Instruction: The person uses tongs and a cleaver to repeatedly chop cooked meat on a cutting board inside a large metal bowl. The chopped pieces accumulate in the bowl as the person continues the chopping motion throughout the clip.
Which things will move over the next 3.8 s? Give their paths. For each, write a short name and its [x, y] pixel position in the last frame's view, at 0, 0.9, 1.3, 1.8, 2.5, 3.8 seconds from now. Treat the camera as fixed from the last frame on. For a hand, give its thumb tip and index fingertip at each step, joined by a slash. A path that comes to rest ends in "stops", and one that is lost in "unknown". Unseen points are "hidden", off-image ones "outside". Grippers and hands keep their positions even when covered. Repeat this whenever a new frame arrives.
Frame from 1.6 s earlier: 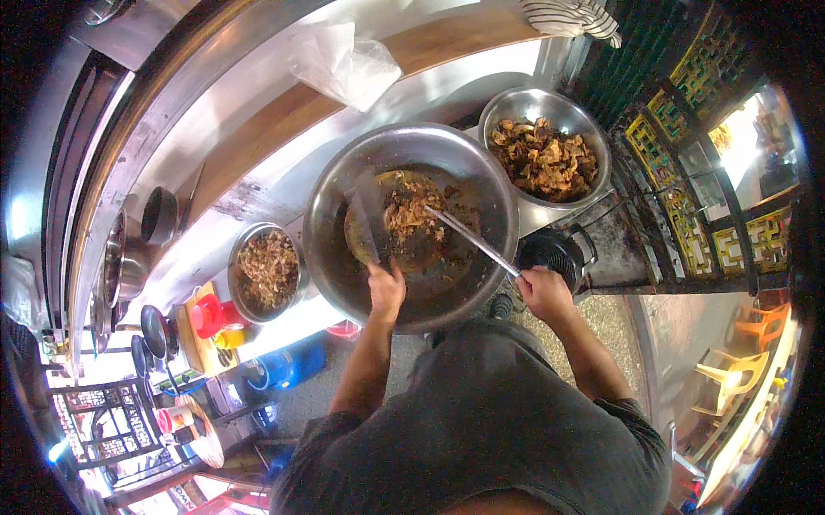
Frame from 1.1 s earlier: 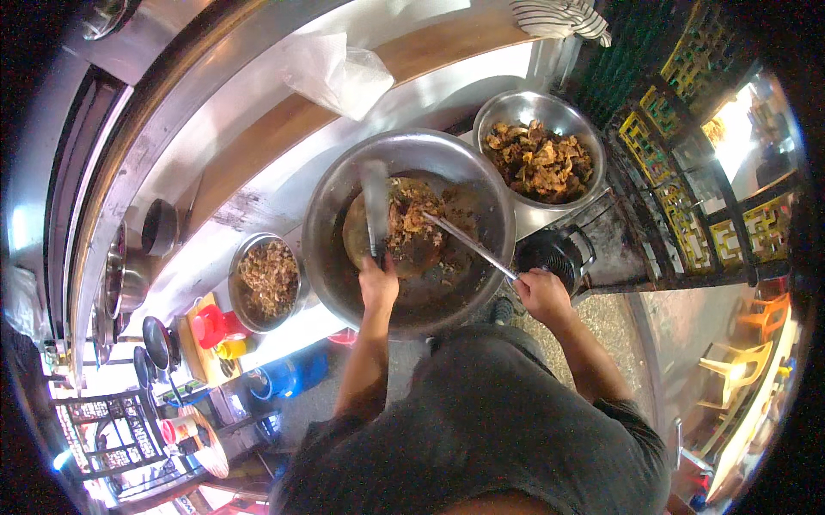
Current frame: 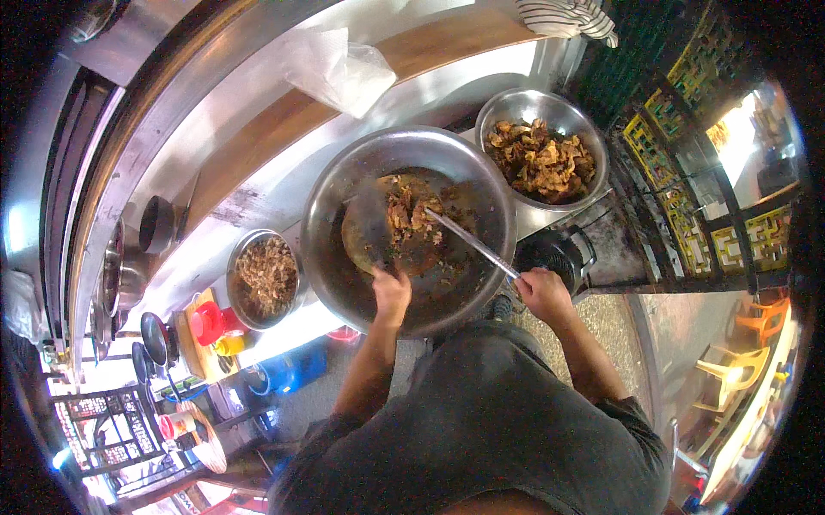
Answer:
steel cleaver with black handle: [376, 232] [384, 215] [390, 216] [412, 219] [368, 222] [376, 232]
long metal tongs: [476, 242] [495, 240] [525, 217] [521, 218] [467, 222] [456, 242]
left hand: [400, 262]/[385, 262] [406, 254]/[392, 258] [414, 255]/[400, 260] [419, 250]/[417, 262] [377, 258]/[363, 264] [388, 271]/[377, 276]
right hand: [519, 283]/[526, 284] [538, 276]/[542, 277] [568, 260]/[571, 259] [570, 262]/[572, 259] [517, 266]/[521, 262] [506, 271]/[511, 272]

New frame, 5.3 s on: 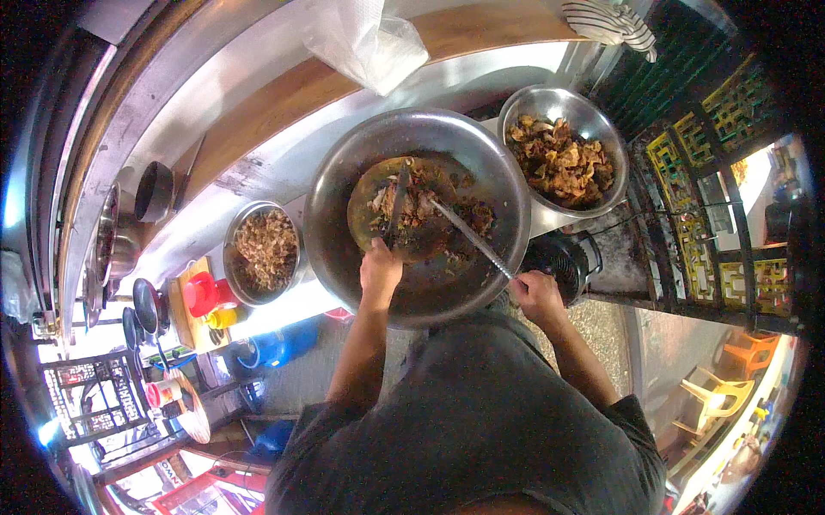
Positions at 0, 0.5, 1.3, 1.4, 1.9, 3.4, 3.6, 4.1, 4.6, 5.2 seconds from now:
steel cleaver with black handle: [397, 210] [385, 215] [407, 212] [394, 203] [408, 214] [351, 203] [360, 182] [359, 199] [387, 202] [375, 201]
long metal tongs: [474, 239] [473, 239] [477, 247] [482, 244] [481, 247] [446, 194] [436, 211] [451, 221] [458, 237] [459, 238]
left hand: [395, 246]/[381, 249] [400, 260]/[386, 259] [406, 252]/[390, 253] [406, 251]/[392, 254] [407, 255]/[390, 257] [361, 242]/[351, 248] [357, 220]/[344, 226] [369, 238]/[358, 241] [376, 238]/[362, 239] [383, 240]/[369, 241]
right hand: [514, 280]/[521, 283] [514, 280]/[522, 282] [519, 285]/[526, 287] [523, 287]/[528, 290] [523, 289]/[529, 291] [484, 224]/[493, 225] [477, 245]/[487, 246] [482, 275]/[489, 274] [490, 280]/[497, 282] [492, 287]/[499, 286]

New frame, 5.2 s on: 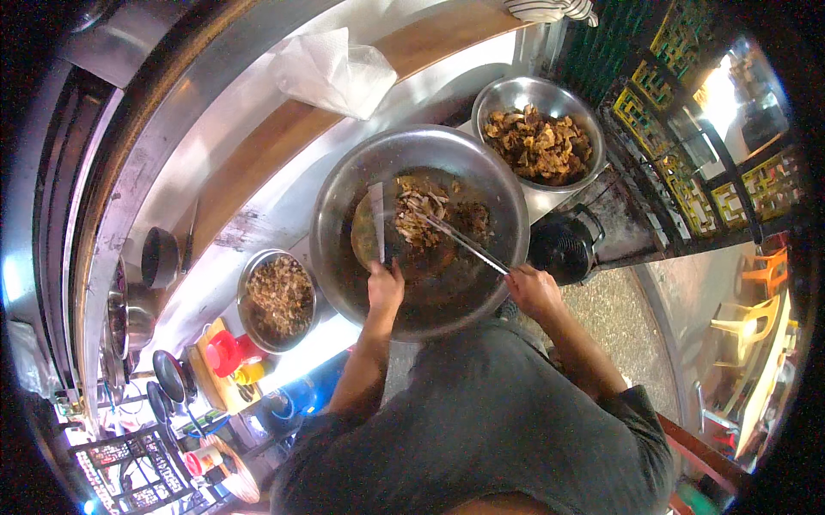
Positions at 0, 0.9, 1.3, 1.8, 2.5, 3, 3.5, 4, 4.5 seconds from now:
steel cleaver with black handle: [379, 227] [408, 223] [405, 223] [398, 219] [407, 217] [432, 236] [368, 221] [382, 236] [375, 225]
long metal tongs: [467, 242] [481, 250] [476, 247] [499, 253] [516, 261] [520, 212] [452, 267] [467, 205] [467, 233]
left hand: [395, 262]/[381, 266] [399, 263]/[383, 265] [400, 265]/[384, 265] [406, 265]/[391, 269] [413, 268]/[398, 272] [419, 278]/[404, 276] [369, 242]/[360, 242] [387, 268]/[374, 276] [387, 267]/[373, 274]
right hand: [509, 280]/[515, 278] [521, 288]/[524, 284] [513, 282]/[519, 283] [540, 295]/[546, 295] [561, 307]/[564, 305] [565, 275]/[567, 270] [499, 290]/[506, 287] [505, 244]/[512, 245] [513, 270]/[520, 272]

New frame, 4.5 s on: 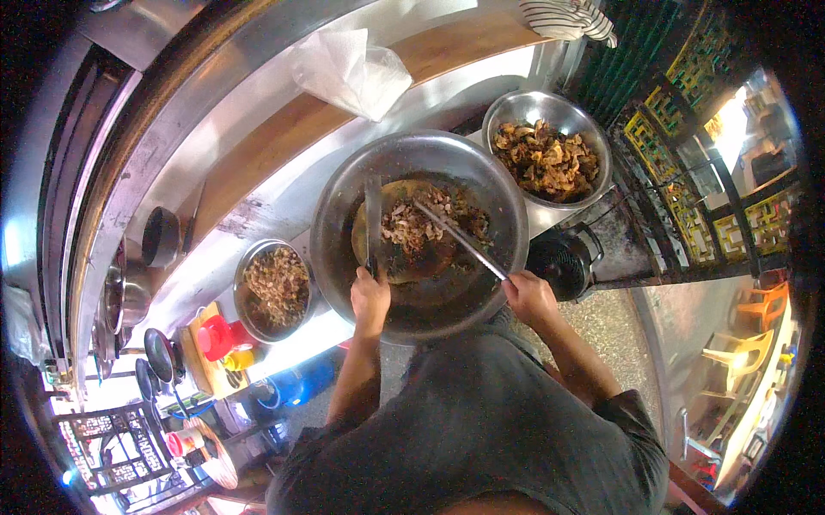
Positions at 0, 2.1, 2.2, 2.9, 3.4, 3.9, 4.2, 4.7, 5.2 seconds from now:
steel cleaver with black handle: [374, 225] [414, 236] [408, 232] [371, 225] [356, 225] [385, 228] [399, 233] [383, 227] [394, 308]
long metal tongs: [464, 241] [485, 265] [486, 268] [497, 239] [460, 235] [488, 231] [493, 234] [495, 227] [468, 251]
left hand: [382, 268]/[368, 274] [403, 279]/[388, 279] [403, 277]/[387, 279] [372, 274]/[363, 272] [387, 269]/[375, 272] [383, 266]/[371, 270] [388, 272]/[377, 274] [393, 275]/[385, 280] [404, 345]/[388, 339]
right hand: [507, 281]/[514, 283] [520, 311]/[523, 310] [523, 312]/[525, 311] [533, 287]/[538, 288] [501, 272]/[507, 273] [525, 286]/[528, 283] [529, 287]/[531, 282] [536, 277]/[538, 274] [509, 282]/[516, 276]

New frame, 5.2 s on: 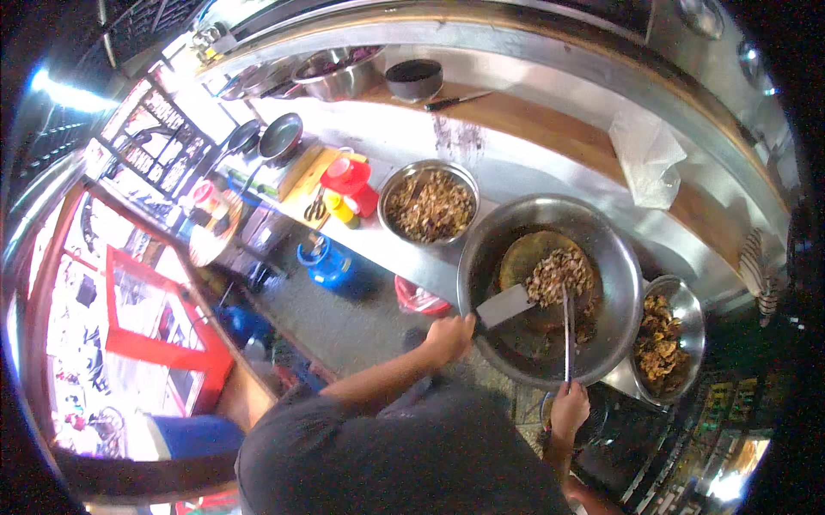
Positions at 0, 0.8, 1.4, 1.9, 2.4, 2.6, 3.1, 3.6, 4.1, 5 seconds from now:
steel cleaver with black handle: [498, 310] [507, 304] [507, 304] [507, 304] [498, 305] [510, 295] [537, 230] [512, 267] [547, 298] [538, 230]
long metal tongs: [569, 337] [562, 372] [562, 372] [562, 372] [569, 348] [570, 332] [604, 305] [580, 287] [574, 296] [619, 349]
slim black-handled knife: [455, 100] [454, 95] [615, 399] outside hidden hidden hidden hidden hidden hidden
left hand: [469, 338]/[466, 323] [453, 113]/[457, 106] [602, 407]/[622, 388] [611, 481]/[629, 470] [461, 341]/[466, 324] [475, 316]/[478, 307] [513, 249]/[504, 242] [505, 297]/[492, 295] [535, 324]/[521, 322] [512, 256]/[505, 243]
right hand: [567, 384]/[573, 387] [500, 392]/[526, 394] [516, 413]/[538, 408] [524, 433]/[541, 428] [550, 396]/[573, 393] [557, 382]/[570, 383] [590, 363]/[597, 365] [562, 336]/[564, 337] [550, 340]/[553, 343] [632, 389]/[634, 391]

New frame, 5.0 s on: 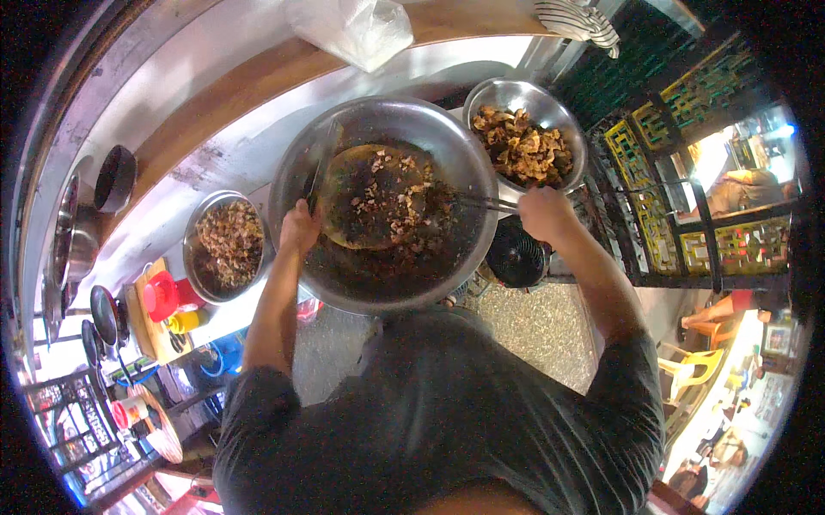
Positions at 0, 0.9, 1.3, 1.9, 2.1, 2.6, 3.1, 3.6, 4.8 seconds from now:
steel cleaver with black handle: [322, 170] [364, 188] [362, 204] [366, 195] [367, 184] [370, 207] [355, 196] [378, 202] [365, 203]
long metal tongs: [482, 201] [502, 182] [440, 208] [486, 194] [474, 194] [457, 214] [491, 203] [508, 184] [508, 187]
small chunk of cooked meat: hidden [446, 178] [391, 187] [387, 179] [390, 184] [381, 198] [388, 195] stops
left hand: [320, 216]/[306, 212] [358, 239]/[345, 243] [362, 241]/[348, 243] [364, 240]/[351, 245] [365, 235]/[350, 240] [366, 248]/[351, 248] [366, 247]/[350, 250] [369, 245]/[350, 246] [358, 245]/[342, 249]
right hand: [531, 215]/[534, 215] [546, 196]/[548, 196] [503, 244]/[509, 240] [488, 247]/[493, 244] [482, 248]/[489, 248] [486, 269]/[490, 268] [513, 271]/[515, 271] [519, 243]/[522, 245] [517, 252]/[522, 250]

